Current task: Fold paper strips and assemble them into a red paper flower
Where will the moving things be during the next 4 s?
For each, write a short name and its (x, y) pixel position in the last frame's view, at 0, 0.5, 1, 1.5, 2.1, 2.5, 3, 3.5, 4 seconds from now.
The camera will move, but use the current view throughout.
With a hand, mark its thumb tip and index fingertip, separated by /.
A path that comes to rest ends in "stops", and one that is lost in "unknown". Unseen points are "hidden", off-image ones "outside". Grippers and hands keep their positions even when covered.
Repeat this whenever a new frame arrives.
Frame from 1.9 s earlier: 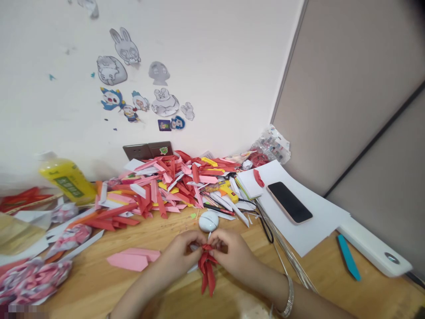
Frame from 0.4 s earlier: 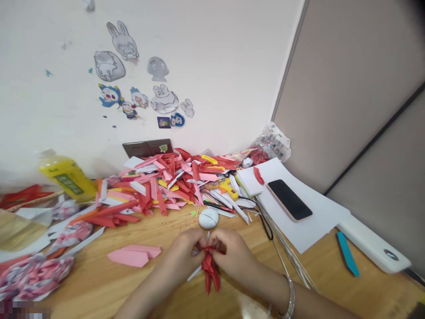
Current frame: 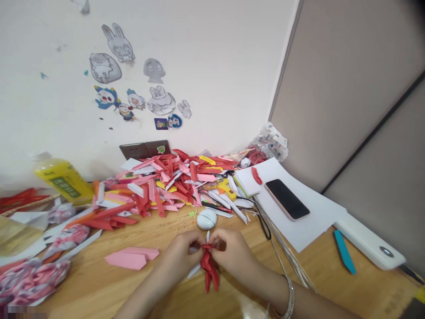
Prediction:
left hand: (202, 251)/(206, 254) (203, 242)/(206, 239) (208, 239)/(202, 243) (208, 238)/(200, 243) (210, 239)/(201, 245) (208, 238)/(200, 244) (207, 234)/(198, 244) (205, 230)/(197, 241) (203, 227)/(196, 240)
right hand: (213, 253)/(207, 251) (211, 252)/(207, 254) (209, 252)/(206, 266) (211, 251)/(201, 256) (212, 253)/(201, 255) (207, 254)/(201, 262) (210, 255)/(198, 257) (206, 256)/(195, 258) (215, 256)/(198, 250)

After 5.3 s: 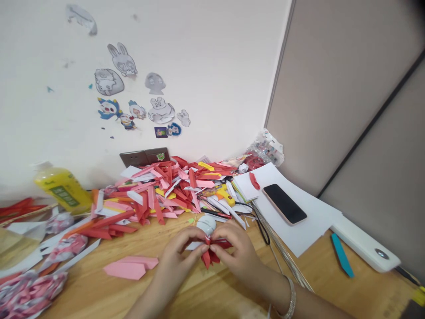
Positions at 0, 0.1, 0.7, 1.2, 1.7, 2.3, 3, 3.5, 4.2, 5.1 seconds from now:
red and white paper flower: (209, 251) (209, 251) (209, 253) (210, 266) (210, 268) (209, 265) (210, 267) (211, 270) (208, 267) (206, 262)
left hand: (206, 244)/(206, 240) (205, 243)/(206, 240) (207, 246)/(204, 249) (212, 253)/(206, 254) (211, 253)/(206, 254) (206, 246)/(207, 251) (209, 253)/(208, 259) (207, 259)/(205, 262) (208, 249)/(207, 250) (208, 238)/(201, 247)
right hand: (212, 244)/(211, 245) (212, 244)/(211, 244) (213, 247)/(213, 246) (208, 260)/(213, 249) (208, 259)/(216, 251) (210, 250)/(213, 250) (211, 256)/(209, 250) (210, 262)/(209, 254) (215, 255)/(208, 260) (210, 253)/(202, 255)

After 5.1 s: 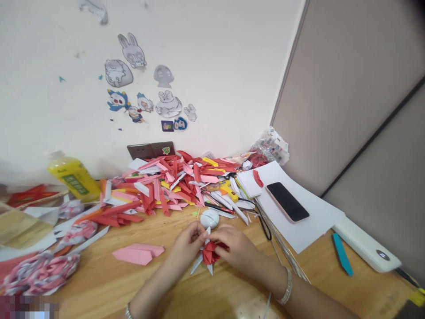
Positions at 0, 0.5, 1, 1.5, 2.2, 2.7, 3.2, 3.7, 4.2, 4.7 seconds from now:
red and white paper flower: (209, 253) (209, 254) (209, 253) (208, 256) (212, 238) (212, 246) (213, 241) (214, 241) (213, 247) (211, 250)
left hand: (211, 230)/(204, 239) (210, 230)/(204, 238) (210, 228)/(205, 238) (212, 230)/(205, 240) (204, 225)/(202, 231) (215, 236)/(216, 234) (213, 235)/(214, 231) (211, 241)/(217, 235) (214, 237)/(209, 241) (211, 241)/(207, 242)
right hand: (213, 244)/(206, 246) (213, 248)/(207, 253) (217, 243)/(207, 248) (209, 249)/(207, 258) (215, 228)/(217, 225) (214, 236)/(218, 234) (224, 236)/(215, 231) (218, 235)/(218, 240) (215, 239)/(217, 238) (215, 240)/(218, 244)

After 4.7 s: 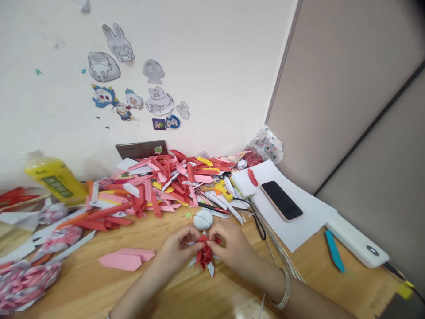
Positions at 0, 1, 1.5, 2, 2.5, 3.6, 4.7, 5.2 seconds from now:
red and white paper flower: (205, 253) (203, 255) (203, 257) (200, 259) (199, 261) (202, 262) (201, 261) (208, 245)
left hand: (205, 243)/(201, 245) (202, 245)/(202, 246) (201, 237)/(201, 235) (203, 238)/(196, 244) (203, 237)/(195, 245) (203, 239)/(197, 247) (203, 235)/(195, 243) (202, 235)/(201, 234)
right hand: (209, 242)/(212, 246) (209, 245)/(204, 247) (206, 244)/(202, 248) (202, 247)/(196, 253) (203, 251)/(198, 261) (202, 248)/(202, 259) (203, 251)/(195, 256) (208, 235)/(205, 231)

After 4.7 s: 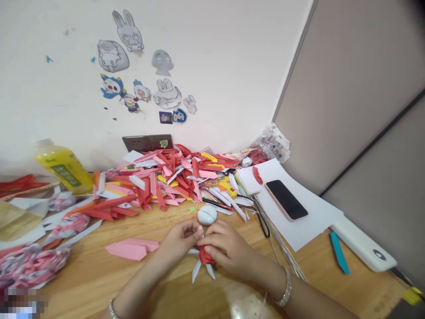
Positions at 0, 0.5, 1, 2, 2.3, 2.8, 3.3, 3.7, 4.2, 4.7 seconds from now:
red and white paper flower: (205, 254) (213, 239) (213, 237) (210, 248) (211, 248) (212, 249) (213, 259) (210, 259) (210, 255) (207, 258)
left hand: (208, 229)/(200, 237) (207, 229)/(206, 229) (209, 232)/(209, 228) (210, 233)/(206, 238) (209, 232)/(204, 239) (210, 240)/(209, 239) (211, 247)/(211, 249) (206, 247)/(207, 252) (207, 231)/(209, 238) (207, 231)/(199, 241)
right hand: (207, 245)/(200, 249) (213, 230)/(210, 226) (214, 230)/(213, 228) (212, 238)/(216, 236) (212, 236)/(215, 236) (216, 235)/(215, 237) (214, 250)/(212, 246) (214, 248)/(207, 247) (212, 243)/(204, 245) (207, 244)/(200, 252)

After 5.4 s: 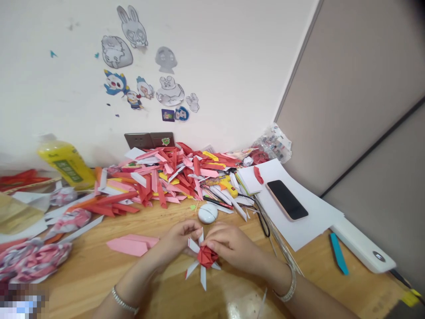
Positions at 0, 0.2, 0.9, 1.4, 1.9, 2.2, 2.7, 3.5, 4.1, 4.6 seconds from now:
red and white paper flower: (207, 255) (206, 256) (209, 233) (213, 231) (214, 234) (214, 234) (210, 236) (208, 232) (211, 233) (207, 236)
left hand: (208, 230)/(199, 239) (208, 229)/(200, 239) (202, 216)/(199, 223) (208, 225)/(206, 229) (208, 225)/(202, 233) (204, 223)/(201, 231) (205, 223)/(207, 226) (203, 221)/(201, 224) (198, 218)/(203, 218) (204, 221)/(204, 223)
right hand: (206, 242)/(206, 260) (205, 243)/(208, 260) (204, 251)/(204, 224) (209, 238)/(207, 226) (211, 237)/(206, 232) (212, 236)/(208, 235) (211, 244)/(201, 225) (207, 250)/(203, 227) (208, 242)/(204, 230) (207, 243)/(201, 235)

